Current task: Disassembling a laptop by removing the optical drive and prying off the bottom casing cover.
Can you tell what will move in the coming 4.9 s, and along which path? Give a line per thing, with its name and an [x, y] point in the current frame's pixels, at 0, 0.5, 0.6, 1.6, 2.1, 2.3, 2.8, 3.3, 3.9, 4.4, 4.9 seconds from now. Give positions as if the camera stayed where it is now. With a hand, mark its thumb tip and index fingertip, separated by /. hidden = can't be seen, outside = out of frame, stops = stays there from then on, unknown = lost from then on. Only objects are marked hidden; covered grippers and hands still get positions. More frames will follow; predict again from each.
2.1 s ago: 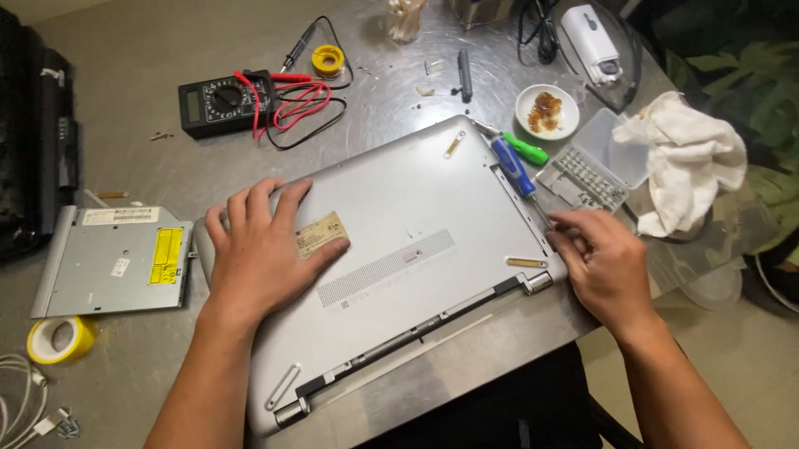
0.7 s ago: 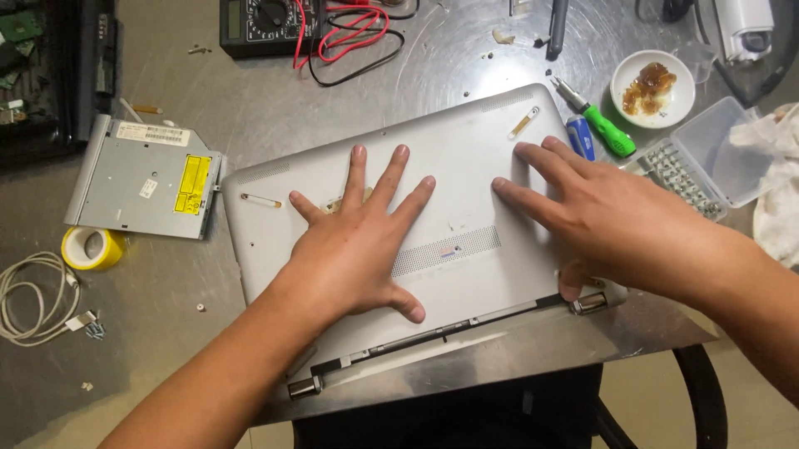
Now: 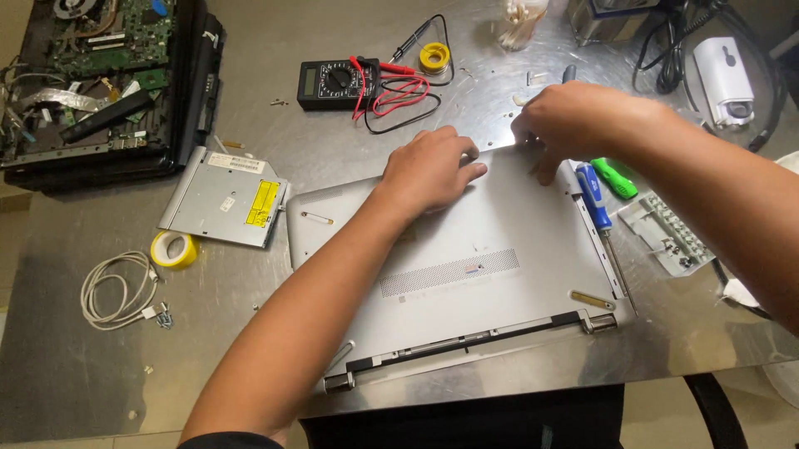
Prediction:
silver laptop: [449, 262] [450, 265] [453, 262] [446, 253] [469, 245] [475, 278] [485, 320] [478, 332] [462, 313] [455, 238] [468, 236]
left hand: [483, 167]/[473, 160] [489, 158]/[475, 149] [489, 158]/[475, 151] [380, 173]/[356, 182] [317, 196]/[255, 215] [319, 277]/[238, 283] outside/[297, 406] [367, 441]/[309, 435] outside/[135, 352] [222, 254]/[231, 237] [333, 393]/[281, 327]
right hand: [545, 181]/[532, 152] [539, 181]/[518, 143] [540, 180]/[518, 145] [415, 150]/[445, 157] [450, 110]/[497, 145] [491, 165]/[541, 209] [496, 377]/[591, 292] [505, 397]/[586, 342] [506, 341]/[551, 261] [442, 150]/[476, 127] [422, 152]/[446, 153]

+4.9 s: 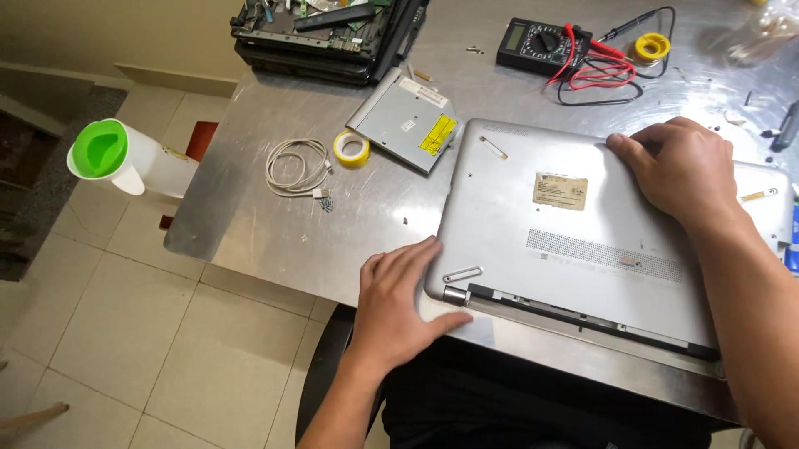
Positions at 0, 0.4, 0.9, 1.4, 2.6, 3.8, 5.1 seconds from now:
silver laptop: [612, 237] [603, 241] [587, 237] [595, 243] [604, 247] stops
optical drive with yellow label: [406, 121] [406, 121] [406, 121] [396, 121] [660, 261] outside outside
left hand: [470, 317]/[439, 244] [460, 303]/[442, 251] [458, 301]/[440, 250] [458, 300]/[431, 234] [616, 293]/[601, 275] outside/[782, 442] outside
right hand: [615, 137]/[632, 146] [604, 145]/[623, 152] [594, 149]/[605, 131] [392, 167]/[410, 84] [705, 278]/[739, 257] outside [744, 400]/[732, 410]

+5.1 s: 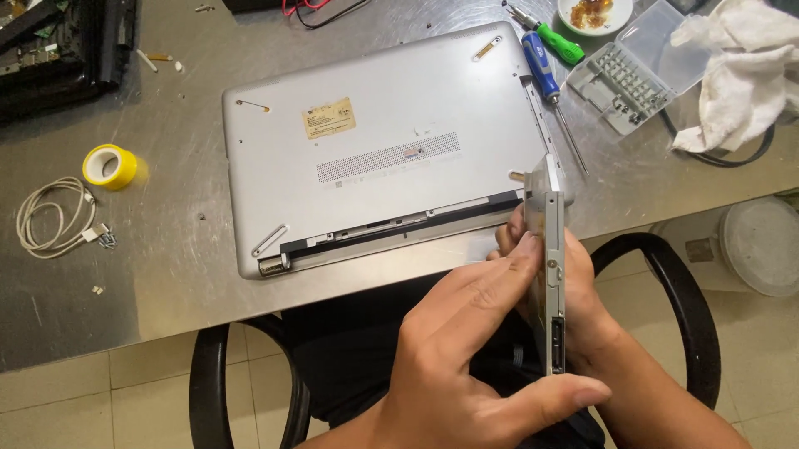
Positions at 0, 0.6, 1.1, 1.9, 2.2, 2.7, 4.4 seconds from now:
optical drive with yellow label: [547, 262] [539, 259] [547, 274] [448, 212] [454, 223] [500, 251] [263, 146]
blue-handled screwdriver: [544, 77] [544, 77] [544, 77] [551, 76] [566, 58] outside [570, 106]
left hand: [599, 393]/[527, 247] [597, 373]/[528, 248] [566, 370]/[492, 217] [389, 212]/[378, 192] [435, 244]/[418, 223] [470, 275]/[468, 258] [214, 121]/[202, 105]
right hand: [523, 225]/[521, 239] [518, 228]/[505, 251] [487, 239]/[462, 250] [559, 116]/[570, 77] [592, 95]/[579, 55] [782, 126]/outside [584, 141]/[570, 79]

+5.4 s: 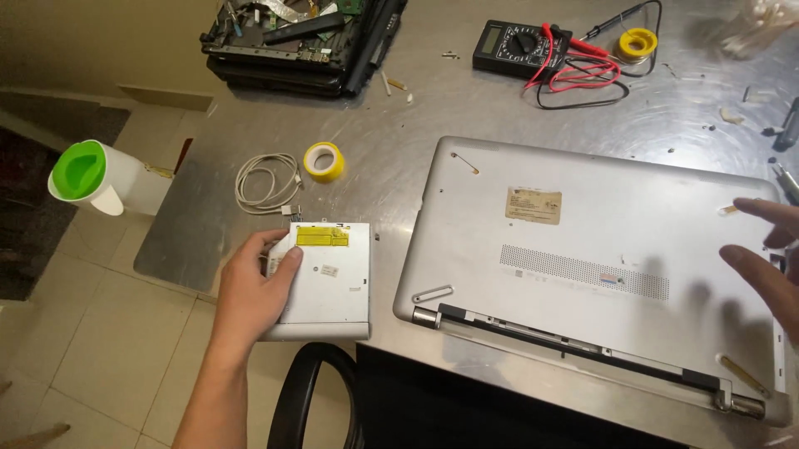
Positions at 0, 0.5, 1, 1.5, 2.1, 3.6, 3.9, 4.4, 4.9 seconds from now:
optical drive with yellow label: [320, 279] [336, 273] stops
black multimeter with test leads: [521, 50] [521, 50] [521, 50] [521, 50] [521, 50] [436, 60] [392, 106] [360, 122] [357, 112]
yellow solder spool: [637, 44] [637, 44] [637, 44] [637, 44] [637, 44] [592, 59] [516, 87] [465, 89] [465, 89]
left hand: [296, 252]/[289, 233] [325, 238]/[312, 214] [466, 187]/[478, 144] [559, 162]/[537, 148] [562, 173]/[549, 150] [460, 72]/[456, 24] [414, 111]/[399, 68] [379, 122]/[359, 87] [375, 124]/[354, 66]
right hand: [729, 241]/[743, 194] [714, 132]/[716, 117] [654, 150]/[660, 131] [680, 124]/[685, 111] [705, 82]/[712, 73] [565, 46]/[585, 37] [492, 81]/[509, 69] [460, 40]/[459, 34] [451, 53]/[450, 45]

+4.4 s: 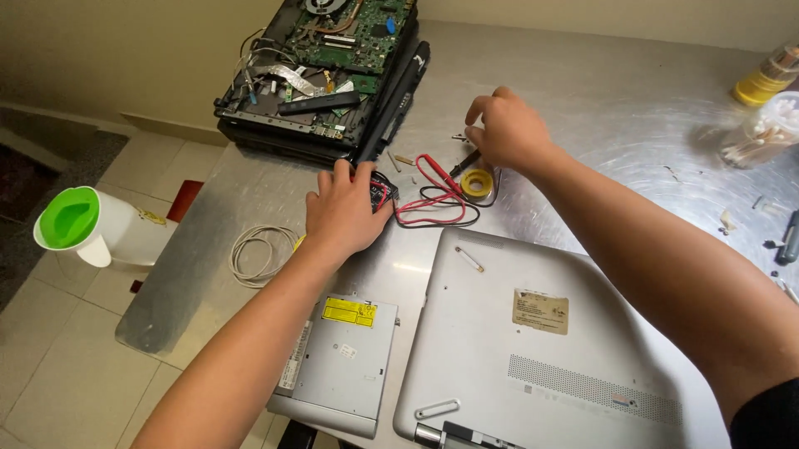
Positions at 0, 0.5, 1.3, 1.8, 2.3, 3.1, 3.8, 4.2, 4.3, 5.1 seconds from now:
small metal screwdriver bit: [458, 137] [458, 137] [458, 137] [458, 137] [454, 146] [413, 125] [433, 127] [569, 177] [614, 212] outside
left hand: [389, 207]/[372, 170] [386, 210]/[368, 152] [401, 224]/[404, 189] [415, 151]/[431, 144] [439, 138]/[449, 142] [386, 131]/[403, 127] [420, 124]/[422, 128] [545, 180]/[552, 190] [609, 216]/[602, 216] [640, 442]/[645, 369]
right hand: [473, 131]/[471, 125] [462, 140]/[462, 132] [473, 143]/[467, 134] [468, 134]/[472, 132] [474, 143]/[468, 131] [471, 139]/[470, 129] [469, 99]/[460, 111] [579, 185]/[585, 213] [624, 220]/[634, 251] outside

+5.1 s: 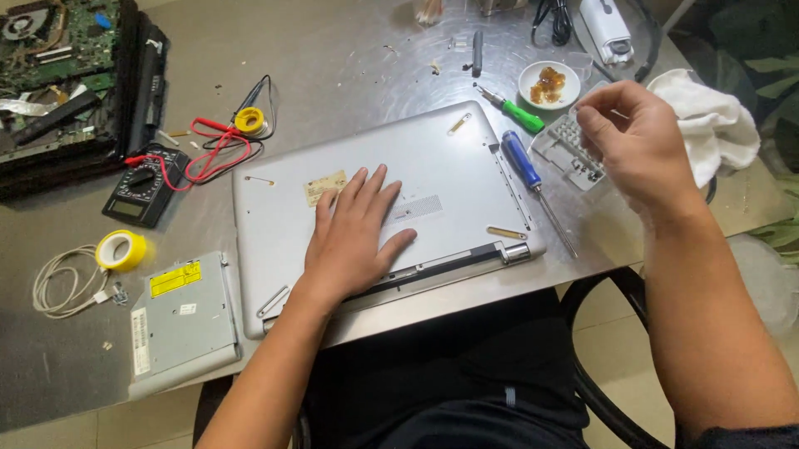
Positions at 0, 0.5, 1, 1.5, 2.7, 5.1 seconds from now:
silver laptop: [381, 215] [381, 215] [381, 215] [381, 215] [382, 212] [364, 231]
small metal screwdriver bit: [578, 110] [607, 136] [610, 113] [576, 131] hidden hidden
left hand: [412, 232]/[398, 184] [421, 234]/[409, 185] [421, 233]/[410, 182] [422, 234]/[411, 183] [439, 259]/[432, 212] [219, 392]/[144, 310]
right hand: [582, 110]/[580, 114] [610, 138]/[610, 133] [614, 110]/[611, 102] [581, 133]/[583, 124] [538, 248]/[534, 226] unknown

